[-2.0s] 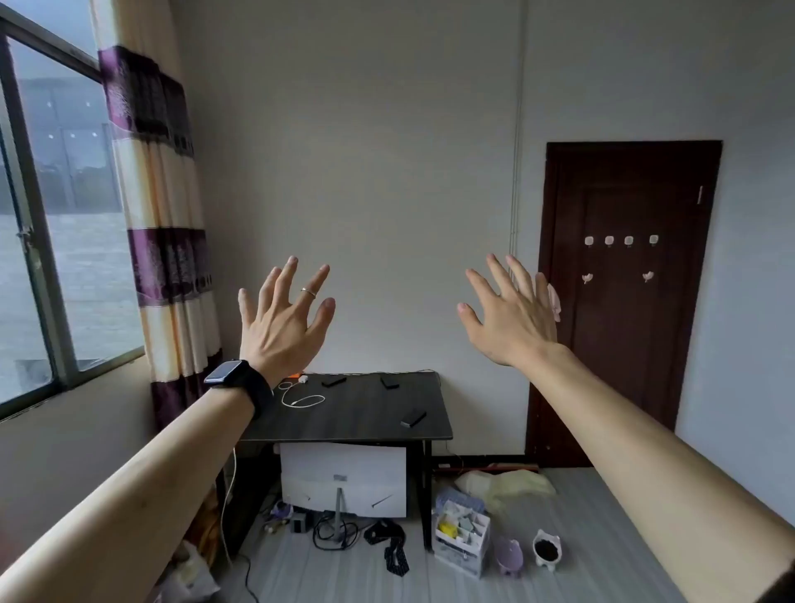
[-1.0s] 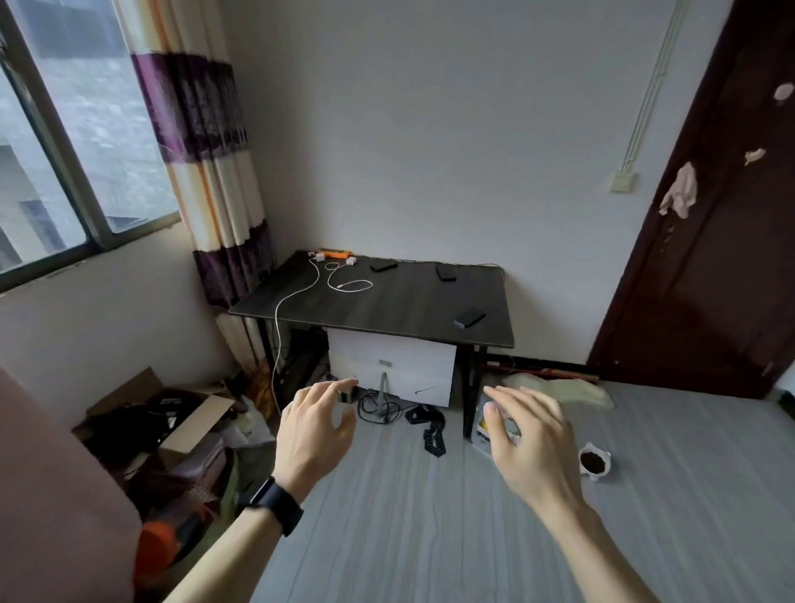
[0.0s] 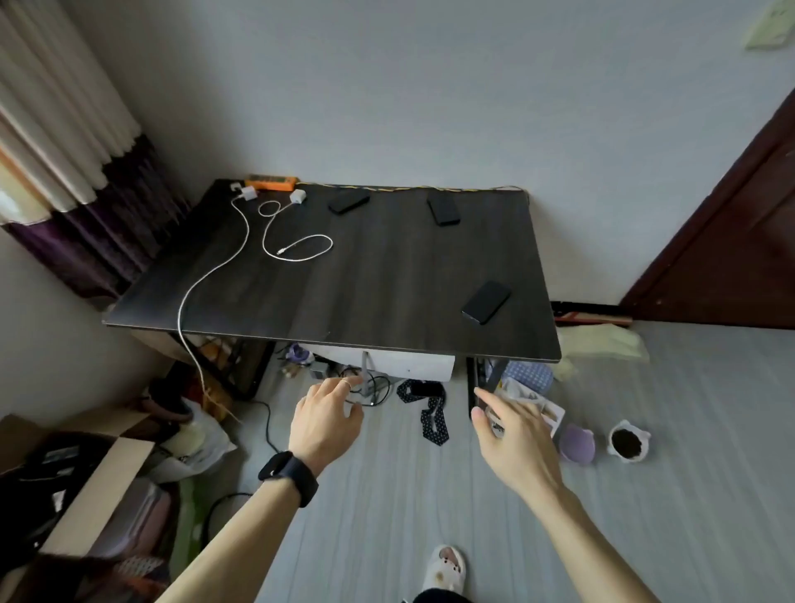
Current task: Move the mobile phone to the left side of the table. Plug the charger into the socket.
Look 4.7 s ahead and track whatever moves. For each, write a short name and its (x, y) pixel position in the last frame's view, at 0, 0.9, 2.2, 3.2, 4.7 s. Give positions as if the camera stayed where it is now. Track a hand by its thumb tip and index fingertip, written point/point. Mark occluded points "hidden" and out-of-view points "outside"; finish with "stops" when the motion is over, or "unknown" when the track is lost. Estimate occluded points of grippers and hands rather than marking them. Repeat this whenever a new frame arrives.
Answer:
dark blue smartphone: (486, 301) (489, 296) (249, 347) (171, 296) (189, 307)
left hand: (355, 404)/(359, 376) (371, 329)/(376, 307) (225, 338)/(227, 343) (140, 316)/(130, 306) (169, 300)/(152, 288)
right hand: (479, 414)/(479, 394) (466, 295)/(496, 312) (243, 341)/(251, 342) (169, 286)/(169, 285) (219, 296)/(224, 289)

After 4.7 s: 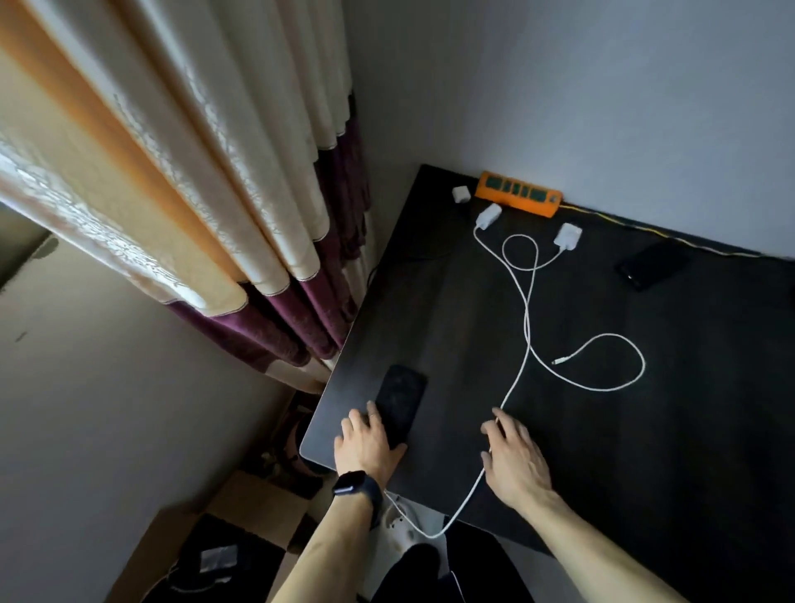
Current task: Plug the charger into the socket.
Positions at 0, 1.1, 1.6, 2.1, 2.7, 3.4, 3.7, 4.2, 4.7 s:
small white charger plug with black lead: (461, 194) (461, 194) (459, 264) (465, 282) (477, 321) (510, 338) (532, 292) (536, 210) (507, 178)
black multi-head data cable: hidden hidden hidden (370, 414) (403, 507) (522, 490) (459, 397) (520, 257) (498, 256)
white charger with long white cable: (488, 216) (509, 217) (565, 246) stops
left hand: (406, 444)/(368, 401) (453, 261)/(444, 253) (438, 255)/(437, 253) (350, 437)/(344, 432) (187, 432)/(184, 414) (513, 308)/(521, 313) (536, 264)/(537, 271) (447, 283)/(454, 244) (467, 276)/(467, 253)
right hand: (483, 452)/(483, 432) (529, 284)/(539, 263) (516, 295)/(530, 295) (399, 358)/(395, 357) (484, 361)/(489, 367) (576, 429)/(608, 414) (545, 311)/(532, 317) (535, 209)/(540, 211) (508, 168)/(511, 174)

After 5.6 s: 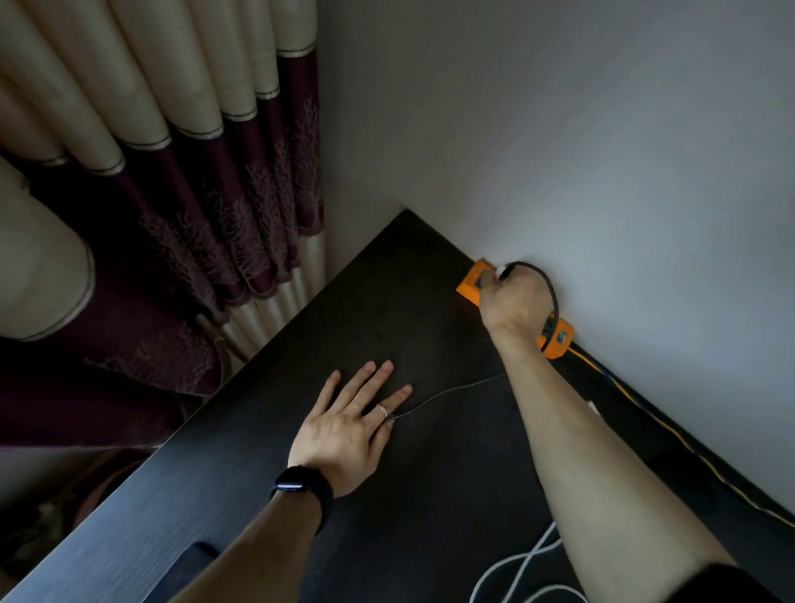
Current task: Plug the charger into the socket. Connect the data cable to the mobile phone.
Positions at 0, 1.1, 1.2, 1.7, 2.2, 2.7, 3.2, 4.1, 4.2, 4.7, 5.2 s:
small white charger plug with black lead: (502, 272) (496, 287) stops
black multi-head data cable: (435, 397) outside outside hidden hidden hidden hidden hidden hidden hidden hidden
left hand: (390, 420)/(405, 379) outside outside unknown
right hand: (487, 267)/(494, 282) outside outside unknown

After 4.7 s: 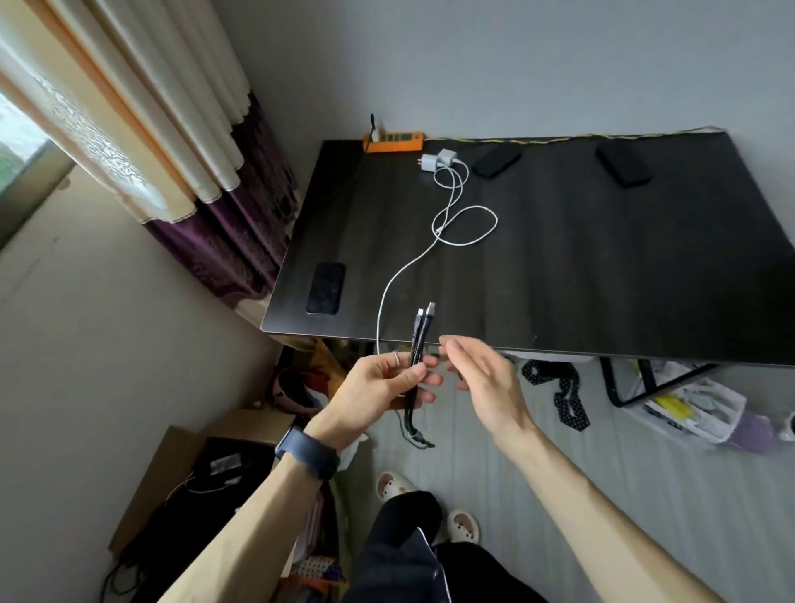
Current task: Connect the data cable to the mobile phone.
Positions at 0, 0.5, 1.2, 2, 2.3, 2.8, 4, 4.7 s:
dark blue smartphone: (325, 287) (325, 287) (325, 287) (325, 287) (325, 279) (325, 282) (327, 261) (334, 258)
black multi-head data cable: (414, 373) (410, 373) (371, 385) (374, 390) (380, 397) (384, 395) (401, 364) (379, 371)
left hand: (422, 365)/(435, 363) (422, 376)/(434, 368) (315, 347)/(329, 349) (309, 328)/(304, 323) (341, 298)/(322, 275) (326, 277)/(327, 270) (310, 266)/(319, 254) (318, 259)/(322, 256)
right hand: (452, 343)/(438, 339) (424, 342)/(417, 342) (397, 361)/(400, 386) (355, 345)/(352, 353) (358, 332)/(357, 340) (373, 310)/(365, 320) (368, 267)/(354, 264) (334, 274)/(332, 282)

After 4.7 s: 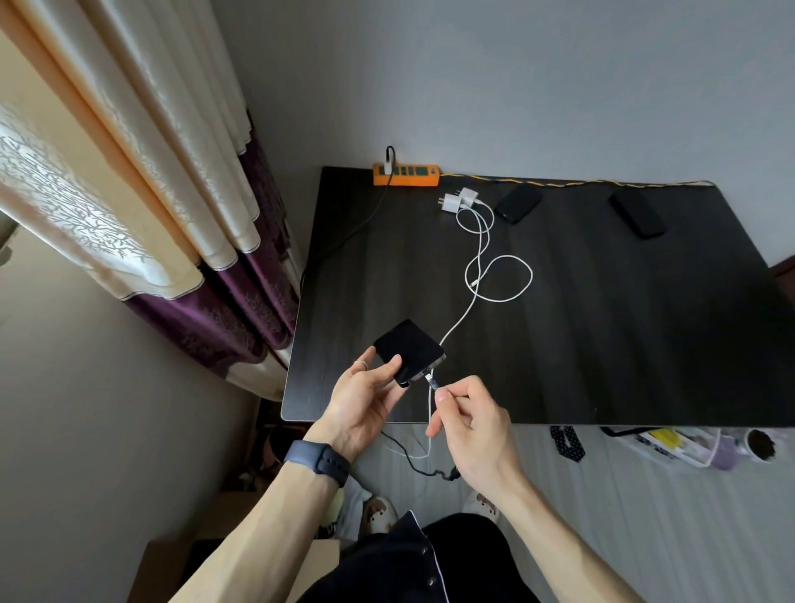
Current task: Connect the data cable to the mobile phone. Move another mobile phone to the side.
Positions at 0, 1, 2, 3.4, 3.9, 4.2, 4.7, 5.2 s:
dark blue smartphone: (409, 352) (405, 340) (340, 349) (355, 351) stops
black multi-head data cable: (450, 474) (447, 477) (348, 236) stops
left hand: (401, 362)/(388, 346) (402, 357)/(368, 325) (322, 364)/(322, 313) (378, 379)/(355, 349) (376, 382)/(351, 351) (372, 394)/(353, 362) (456, 334)/(450, 304) (516, 243)/(510, 223)
right hand: (441, 393)/(442, 407) (441, 390)/(440, 404) (370, 410)/(373, 418) (433, 420)/(435, 375) (435, 421)/(435, 377) (435, 412)/(431, 378) (509, 365)/(504, 351) (557, 270)/(563, 254)

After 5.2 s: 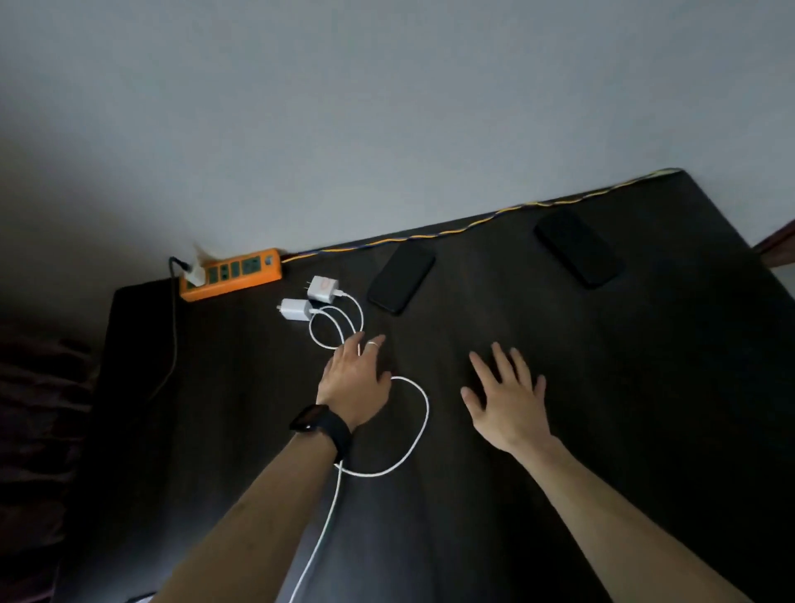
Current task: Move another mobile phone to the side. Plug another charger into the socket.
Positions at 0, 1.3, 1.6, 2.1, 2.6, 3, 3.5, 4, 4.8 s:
black smartphone with silver edge: (400, 277) (278, 602) outside outside outside outside stops
white charger with long white cable: (296, 310) (296, 310) (296, 310) (296, 310) (296, 310) (296, 310) (296, 310) (298, 307) (327, 373)
left hand: (387, 372)/(377, 333) outside outside outside outside outside (303, 594)/(298, 553) (273, 547)/(292, 545) (269, 441)/(289, 455)
right hand: (465, 388)/(474, 352) outside outside outside outside outside (339, 525)/(355, 517) (340, 342)/(328, 345) (318, 449)/(321, 458)

